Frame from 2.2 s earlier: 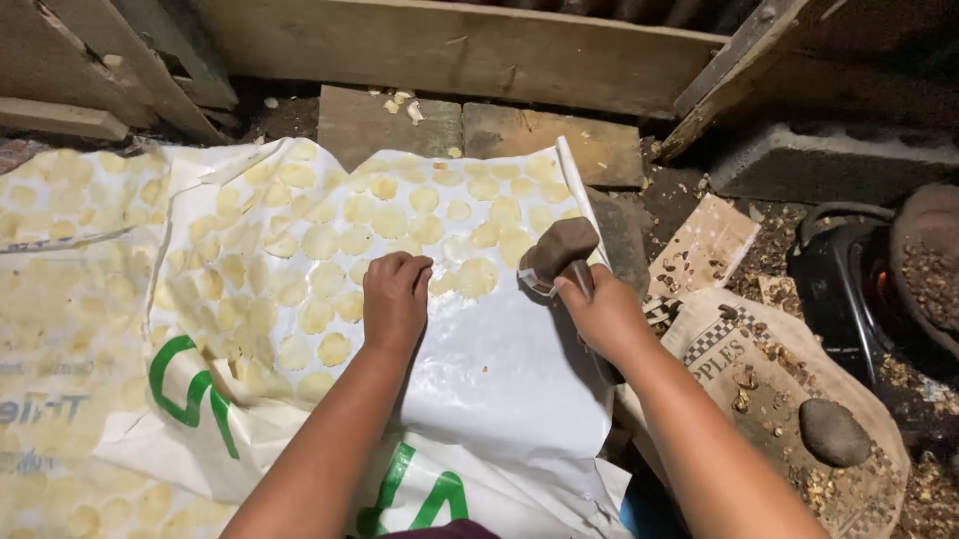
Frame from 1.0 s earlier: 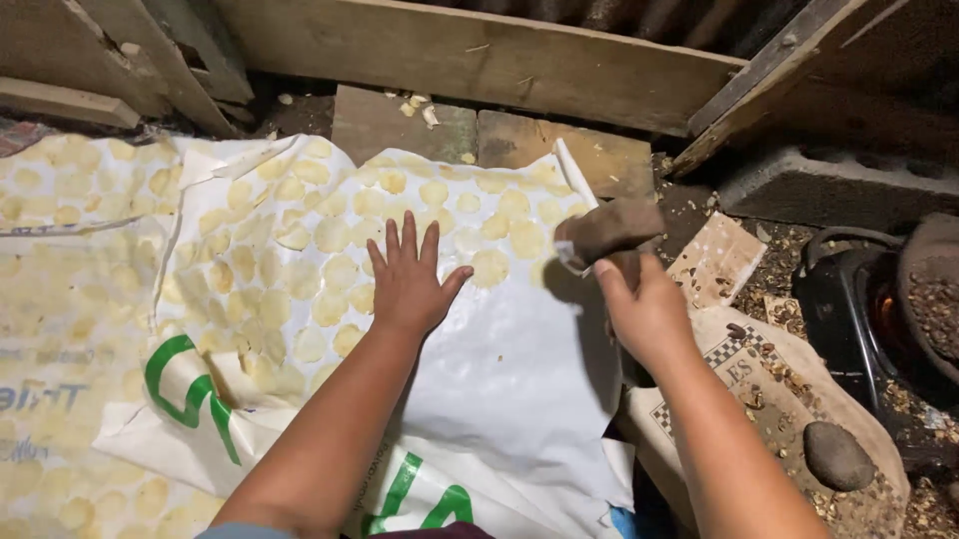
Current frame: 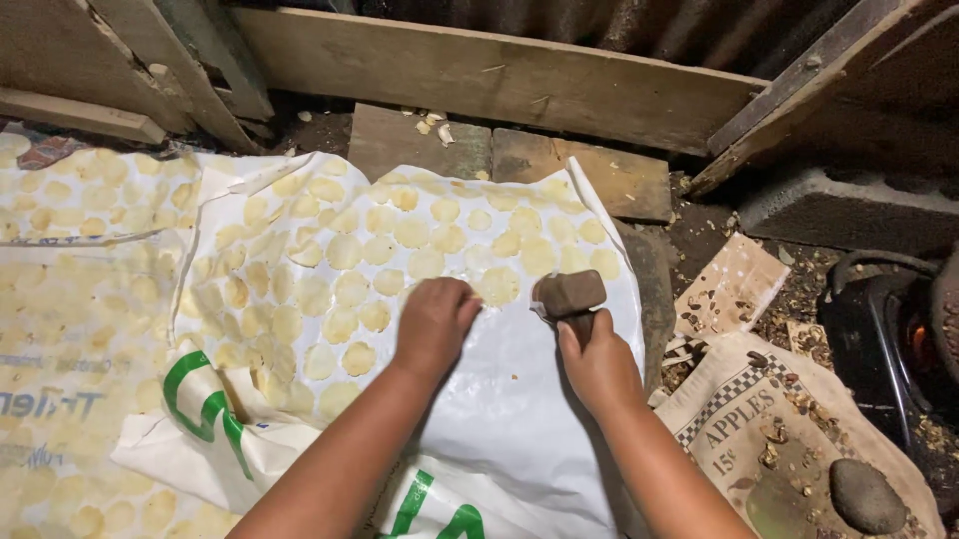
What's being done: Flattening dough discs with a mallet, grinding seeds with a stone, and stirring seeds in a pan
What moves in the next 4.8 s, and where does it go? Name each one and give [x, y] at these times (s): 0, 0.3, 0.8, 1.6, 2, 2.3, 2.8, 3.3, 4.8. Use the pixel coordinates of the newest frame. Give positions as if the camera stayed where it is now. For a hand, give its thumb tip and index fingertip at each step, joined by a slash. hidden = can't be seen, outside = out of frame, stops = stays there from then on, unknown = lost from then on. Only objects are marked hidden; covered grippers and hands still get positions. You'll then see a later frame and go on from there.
brown mallet: [574, 304] [658, 268] [556, 290] [546, 316] [548, 294] [541, 281] [590, 385] [601, 394] [584, 340]
white plastic sheet with yellow discs: [412, 314] [412, 314] [412, 314] [412, 314] [412, 314] [412, 314] [412, 314] [416, 303] [595, 290]
left hand: [485, 304]/[471, 295] [526, 311]/[514, 303] [417, 297]/[419, 284] [482, 312]/[474, 278] [458, 308]/[451, 279] [451, 308]/[450, 280] [374, 268]/[379, 247] [339, 206]/[334, 212] unknown
right hand: [566, 322]/[593, 328] [626, 297]/[628, 338] [549, 312]/[574, 320] [547, 348]/[579, 342] [540, 328]/[567, 328] [537, 310]/[567, 318] [583, 410]/[614, 387] [590, 427]/[615, 400] [556, 462]/[543, 427]

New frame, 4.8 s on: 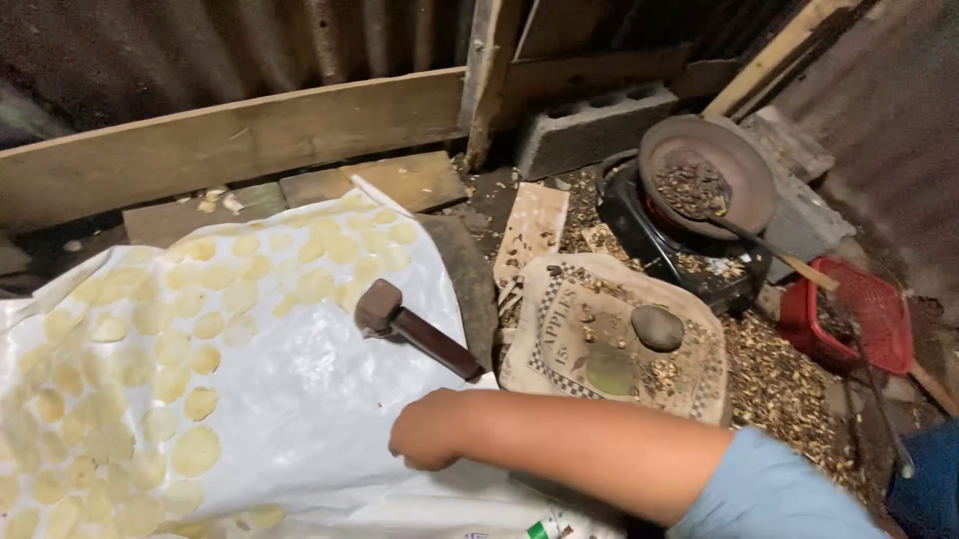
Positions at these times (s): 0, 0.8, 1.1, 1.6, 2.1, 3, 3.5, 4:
wire strainer with long metal handle: [860, 341] [860, 341] [854, 351] [894, 240] [677, 168] [690, 216] stops
perforated metal spatula: [737, 229] [737, 229] [737, 229] [737, 229] [731, 223] [744, 206] [837, 188] [860, 311]
heap of roasted brown seeds: [689, 189] [689, 189] [689, 189] [689, 189] [689, 189] [713, 180] [728, 183] [731, 182]
right hand: [421, 431]/[406, 410] [908, 330]/[922, 355] [852, 389]/[842, 401] [868, 246]/[849, 252] [770, 251]/[760, 250] [781, 260]/[776, 243] [842, 283]/[862, 257] [839, 363]/[848, 340]

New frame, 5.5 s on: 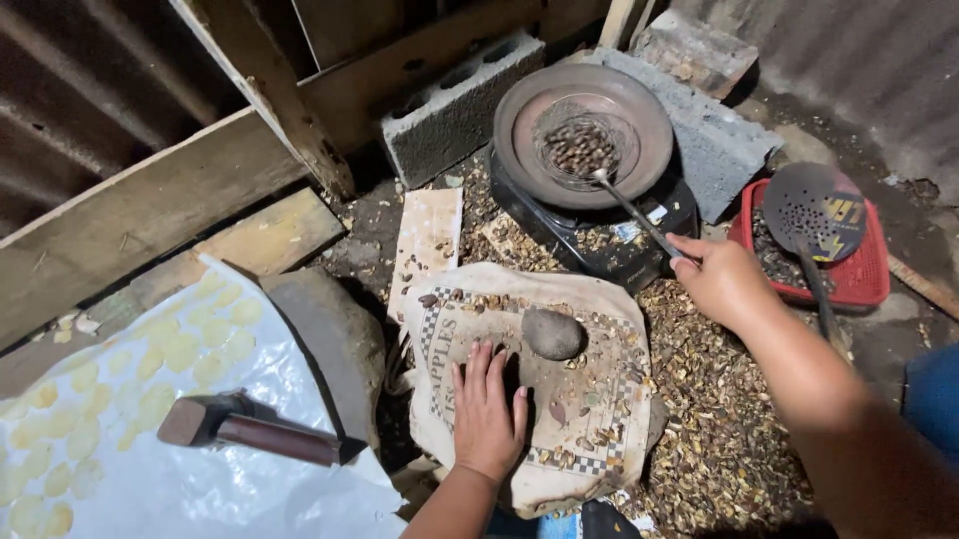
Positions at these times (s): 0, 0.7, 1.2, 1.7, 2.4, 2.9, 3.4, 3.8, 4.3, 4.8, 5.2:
round grey stone: [553, 332] [553, 332] [553, 332] [553, 332] [547, 337] [599, 371] [544, 361] [548, 367] [541, 357] [537, 369] [526, 367]
wire strainer with long metal handle: [607, 183] [618, 163] [599, 183] [617, 204] stops
heap of roasted brown seeds: [578, 150] [581, 119] [557, 165] stops
left hand: [524, 394]/[500, 357] [522, 394]/[502, 358] [591, 449]/[594, 417] [511, 377]/[509, 342] [477, 337]/[493, 332] [531, 395]/[530, 382] [513, 394]/[511, 373] [516, 389]/[509, 379] [494, 394]/[493, 376] [504, 379]/[499, 375] [489, 389]/[487, 365]
right hand: [678, 270]/[670, 250] [700, 258]/[690, 232] [622, 179]/[621, 179] [547, 158]/[558, 151] [518, 320]/[519, 296] [585, 369]/[583, 332] [541, 405]/[535, 371] [544, 403]/[542, 371] [533, 378]/[529, 339] [535, 401]/[511, 379] [519, 391]/[509, 357]

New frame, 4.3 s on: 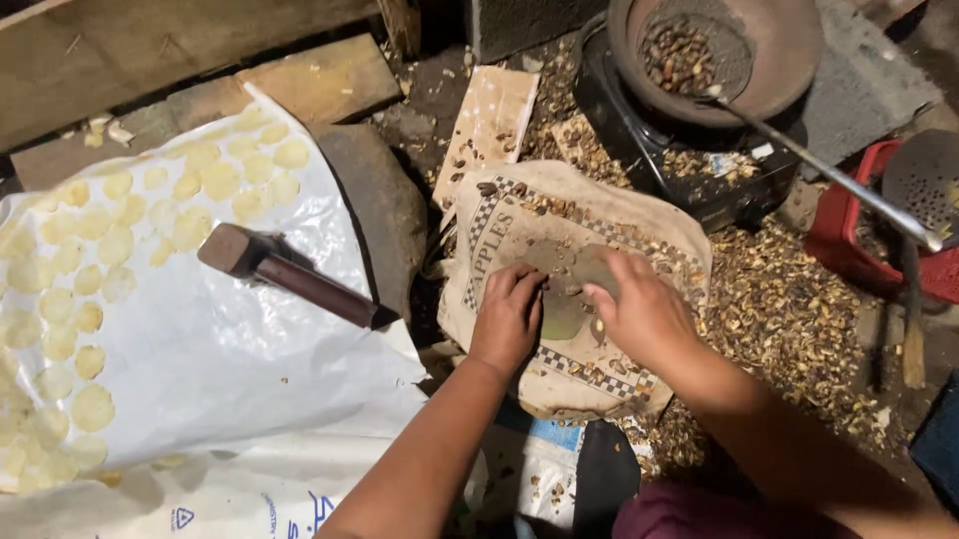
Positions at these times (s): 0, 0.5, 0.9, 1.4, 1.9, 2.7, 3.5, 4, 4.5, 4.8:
round grey stone: [596, 274] [589, 286] [577, 280] [589, 283] [580, 270] [578, 282] [559, 256] [583, 274] [572, 258] [555, 262]
left hand: [539, 299]/[543, 282] [550, 287]/[546, 283] [534, 293]/[538, 269] [552, 287]/[546, 279] [532, 293]/[536, 275] [546, 283]/[540, 274] [530, 287]/[525, 272] [535, 286]/[528, 280] [536, 291]/[530, 268] [533, 290]/[530, 270]
right hand: [589, 291]/[594, 251] [583, 315]/[563, 289] [568, 301]/[565, 265] [578, 312]/[567, 285] [572, 278]/[576, 239] [575, 298]/[571, 265] [560, 266]/[557, 235] [577, 301]/[568, 267] [565, 277]/[573, 240] [559, 275]/[558, 245]

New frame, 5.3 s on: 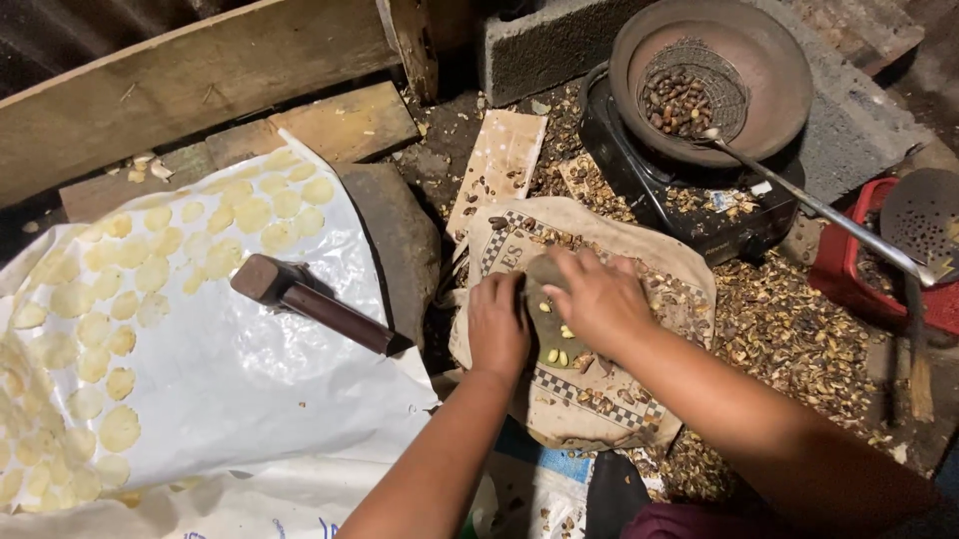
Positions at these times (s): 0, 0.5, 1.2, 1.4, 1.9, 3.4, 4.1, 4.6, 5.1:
brown mallet: [303, 299] [303, 299] [303, 299] [303, 299] [303, 299] [303, 299] [303, 299] [290, 304] [209, 292]
round grey stone: [550, 275] [571, 289] [629, 264] stops
handful of pale shelled kernels: [560, 344] [560, 344] [560, 344] [560, 344] [560, 344] [523, 317] [23, 337] hidden hidden
left hand: [529, 297]/[525, 276] [536, 319]/[520, 281] [551, 304]/[545, 296] [549, 304]/[547, 295] [506, 306]/[509, 295] [508, 307]/[524, 311] [40, 249]/[127, 248] [216, 302]/[213, 297] [192, 326]/[191, 320]
right hand: [553, 293]/[552, 260] [556, 302]/[562, 270] [606, 344]/[604, 337] [608, 346]/[610, 343] [582, 322]/[583, 322] [557, 324]/[563, 318] [316, 314]/[332, 280] [278, 328]/[323, 297] [204, 319]/[244, 291]

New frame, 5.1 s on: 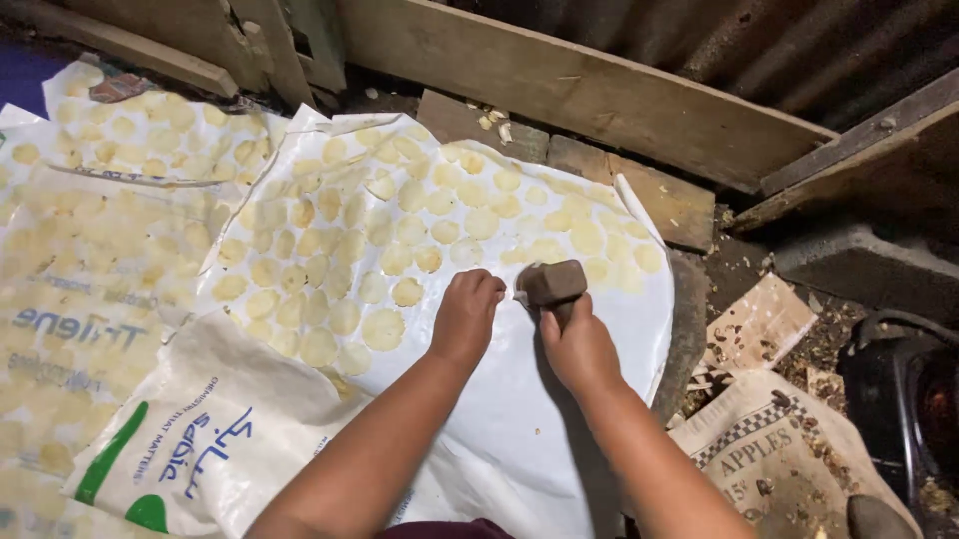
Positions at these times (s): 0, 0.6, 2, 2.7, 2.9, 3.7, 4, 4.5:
brown mallet: [556, 292] [599, 264] [521, 286] [521, 278] [523, 253] [486, 283] [499, 252] [518, 198]
left hand: [505, 299]/[505, 293] [522, 302]/[519, 297] [472, 305]/[473, 299] [465, 298]/[465, 278] [452, 310]/[460, 299] [430, 301]/[437, 279] [430, 316]/[443, 304] [434, 287]/[435, 260]
right hand: [549, 315]/[576, 309] [575, 294]/[601, 302] [521, 306]/[550, 295] [520, 299]/[551, 285] [519, 274]/[545, 274] [487, 306]/[513, 300] [492, 287]/[520, 286] [487, 248]/[515, 243]

